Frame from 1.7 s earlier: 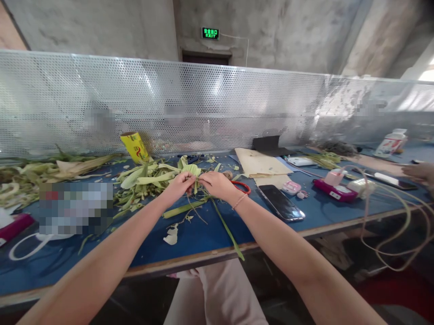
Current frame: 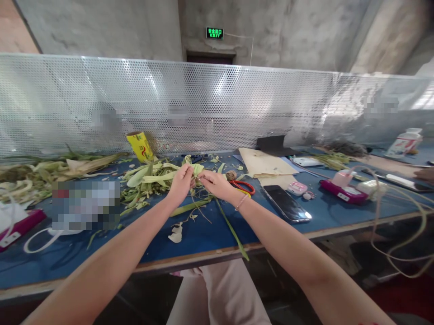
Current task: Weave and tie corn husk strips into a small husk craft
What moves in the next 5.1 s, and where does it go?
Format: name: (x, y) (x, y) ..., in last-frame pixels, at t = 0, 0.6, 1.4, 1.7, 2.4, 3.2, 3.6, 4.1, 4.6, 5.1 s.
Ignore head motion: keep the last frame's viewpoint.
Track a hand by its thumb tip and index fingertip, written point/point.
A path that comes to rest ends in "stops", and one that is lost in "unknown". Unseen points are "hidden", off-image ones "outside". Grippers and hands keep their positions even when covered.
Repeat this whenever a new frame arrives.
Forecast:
left hand: (195, 168)/(191, 176) (199, 171)/(193, 173) (196, 173)/(191, 183) (203, 180)/(200, 181) (192, 169)/(198, 178) unknown
right hand: (200, 180)/(200, 183) (205, 183)/(206, 186) (199, 183)/(203, 185) (201, 177)/(205, 183) (203, 178)/(202, 179) (206, 173)/(200, 169) (205, 173)/(204, 175) (207, 175)/(204, 175) (203, 185)/(199, 178) (201, 177)/(205, 182)

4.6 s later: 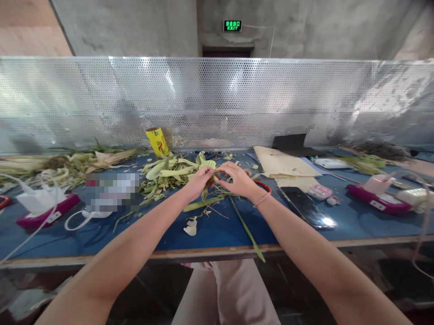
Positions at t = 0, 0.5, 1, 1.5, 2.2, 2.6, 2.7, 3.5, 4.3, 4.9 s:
left hand: (216, 168)/(214, 174) (220, 178)/(216, 178) (216, 173)/(213, 177) (216, 173)/(212, 178) (215, 173)/(213, 176) (213, 174)/(212, 175) (213, 174)/(212, 174) (212, 171)/(212, 173) (214, 173)/(212, 174) (216, 168)/(213, 174)
right hand: (218, 180)/(214, 173) (216, 172)/(220, 178) (217, 169)/(217, 171) (219, 171)/(215, 172) (218, 173)/(217, 169) (219, 173)/(213, 171) (219, 173)/(211, 171) (219, 175)/(208, 166) (218, 171)/(217, 171) (218, 173)/(217, 171)

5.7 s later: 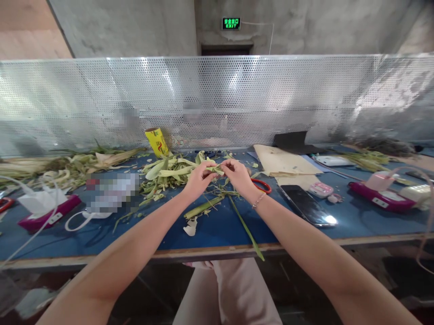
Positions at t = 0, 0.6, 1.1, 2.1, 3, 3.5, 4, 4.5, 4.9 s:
left hand: (216, 174)/(215, 167) (216, 171)/(212, 168) (215, 169)/(213, 168) (218, 170)/(214, 170) (219, 176)/(220, 176) (215, 172)/(214, 171) (214, 170)/(211, 167) (217, 174)/(214, 169) (219, 175)/(215, 169)
right hand: (221, 166)/(222, 168) (219, 170)/(217, 172) (218, 171)/(215, 175) (220, 168)/(213, 169) (217, 171)/(221, 171) (217, 171)/(224, 167) (218, 168)/(215, 163) (217, 173)/(217, 171) (218, 172)/(218, 171)

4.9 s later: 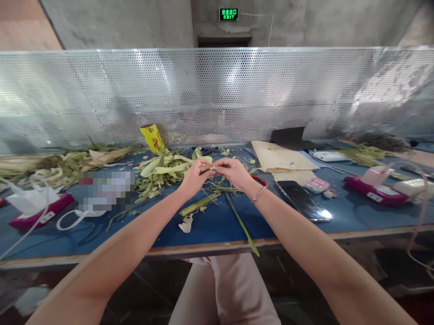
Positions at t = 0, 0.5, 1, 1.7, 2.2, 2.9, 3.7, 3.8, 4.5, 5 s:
left hand: (214, 172)/(210, 166) (214, 170)/(210, 167) (215, 171)/(209, 170) (211, 167)/(211, 166) (210, 166)/(211, 162) (212, 168)/(211, 164) (213, 169)/(212, 165) (213, 169)/(211, 166) (213, 169)/(211, 166) (207, 164)/(207, 166)

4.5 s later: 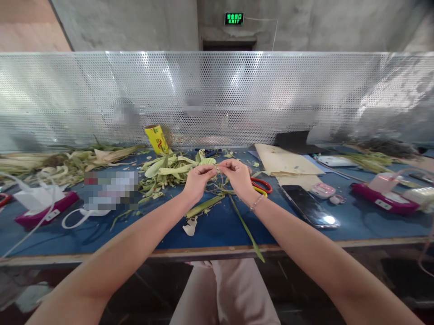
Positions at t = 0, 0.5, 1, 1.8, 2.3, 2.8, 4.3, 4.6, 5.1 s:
left hand: (218, 171)/(216, 168) (212, 166)/(212, 168) (211, 165)/(211, 166) (216, 168)/(215, 167) (212, 165)/(212, 170) (211, 164)/(210, 170) (207, 164)/(207, 168) stops

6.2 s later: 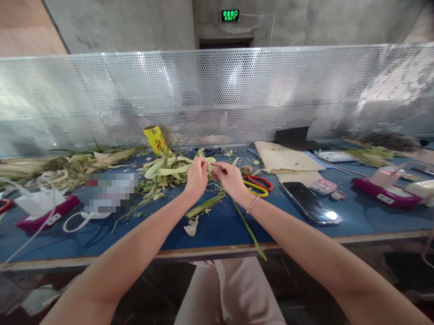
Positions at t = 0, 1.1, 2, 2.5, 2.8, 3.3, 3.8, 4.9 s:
left hand: (204, 164)/(205, 166) (206, 165)/(207, 167) (211, 162)/(207, 166) (215, 160)/(207, 167) (212, 161)/(207, 168) (208, 164)/(207, 168) (212, 165)/(211, 171) (215, 165)/(212, 171)
right hand: (212, 169)/(208, 165) (212, 170)/(214, 166) (215, 170)/(221, 177) (217, 171)/(222, 178) (217, 172)/(222, 178) (213, 174)/(219, 181) (219, 173)/(223, 179) (216, 169)/(220, 178)

